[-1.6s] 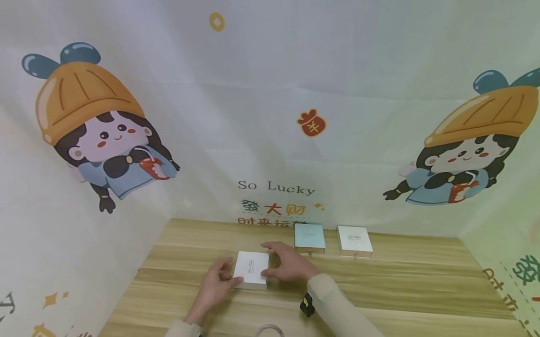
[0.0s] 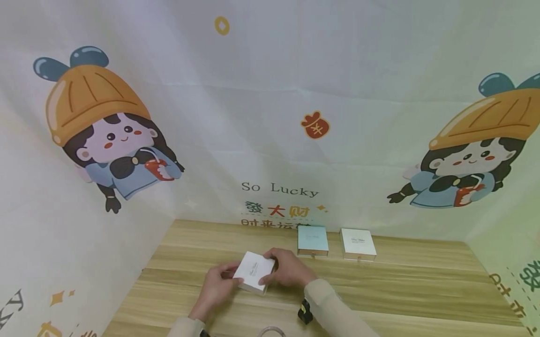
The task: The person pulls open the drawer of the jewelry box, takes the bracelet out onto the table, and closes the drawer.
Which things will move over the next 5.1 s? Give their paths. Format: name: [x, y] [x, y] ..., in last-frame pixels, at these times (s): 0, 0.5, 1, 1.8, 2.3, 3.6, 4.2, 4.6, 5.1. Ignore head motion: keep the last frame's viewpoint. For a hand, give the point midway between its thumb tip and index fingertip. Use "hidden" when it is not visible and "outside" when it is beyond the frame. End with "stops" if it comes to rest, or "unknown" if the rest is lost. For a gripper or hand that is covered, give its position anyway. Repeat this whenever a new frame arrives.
left hand: [238, 264] [234, 260] [233, 252] [233, 249] [232, 250] [252, 230] [277, 226] [288, 220] [292, 217]
right hand: [256, 263] [258, 267] [256, 270] [249, 272] [249, 272] [278, 254] [298, 242] [309, 235] [316, 231]

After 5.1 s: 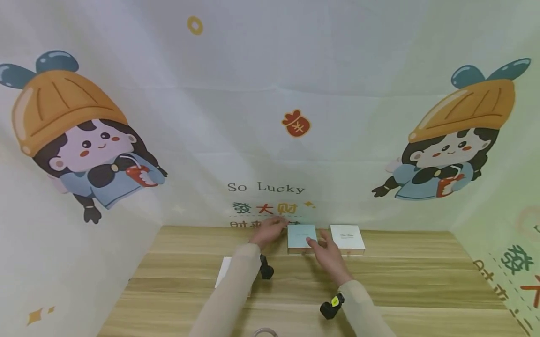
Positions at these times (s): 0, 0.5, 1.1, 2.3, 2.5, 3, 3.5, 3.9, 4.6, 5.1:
light blue jewelry box with drawer: [301, 238] [302, 238] [302, 238] [295, 245] [294, 248] [291, 255] [289, 265] [288, 267] [291, 267] [296, 267]
left hand: [281, 217] [284, 221] [284, 224] [274, 241] [273, 245] [271, 255] [273, 266] [272, 269] [280, 256] [289, 261]
right hand: [305, 229] [304, 235] [304, 236] [302, 240] [301, 240] [297, 242] [293, 246] [292, 248] [297, 253] [296, 258]

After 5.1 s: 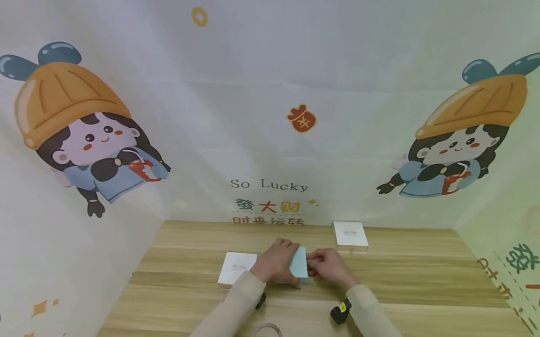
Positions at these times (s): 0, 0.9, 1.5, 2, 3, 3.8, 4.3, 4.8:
right hand: [298, 255] [299, 258] [301, 259] [307, 259] [314, 260] [316, 260] [319, 260] [328, 260]

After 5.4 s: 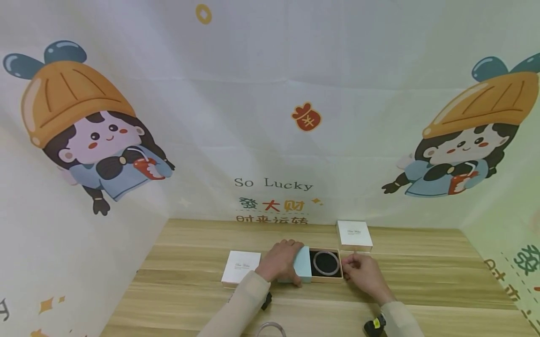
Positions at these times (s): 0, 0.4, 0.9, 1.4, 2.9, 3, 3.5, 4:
pale pink bangle bracelet: [327, 263] [327, 263] [327, 263] [320, 263] [315, 261] [315, 261] [317, 260] [321, 260]
right hand: [332, 259] [328, 253] [315, 255] [307, 256] stops

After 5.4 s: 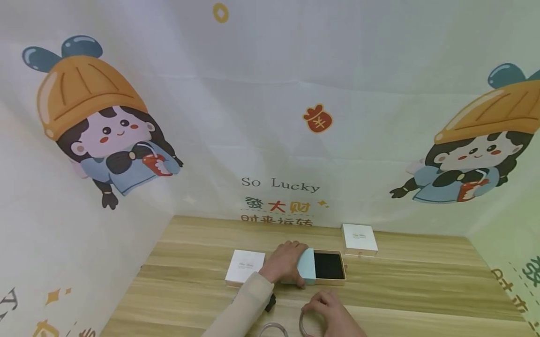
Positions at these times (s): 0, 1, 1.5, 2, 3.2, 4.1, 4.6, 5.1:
right hand: [292, 310] [291, 323] [292, 316] [298, 291] [339, 248] [333, 257] stops

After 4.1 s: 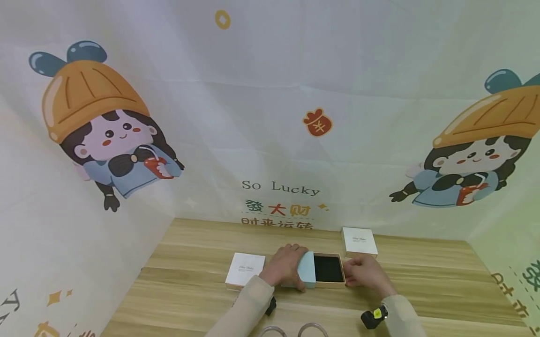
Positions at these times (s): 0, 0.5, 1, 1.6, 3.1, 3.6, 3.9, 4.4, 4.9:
right hand: [333, 261] [332, 262] [330, 263] [327, 264] [322, 264] [315, 263] [309, 263] [307, 263] [307, 259]

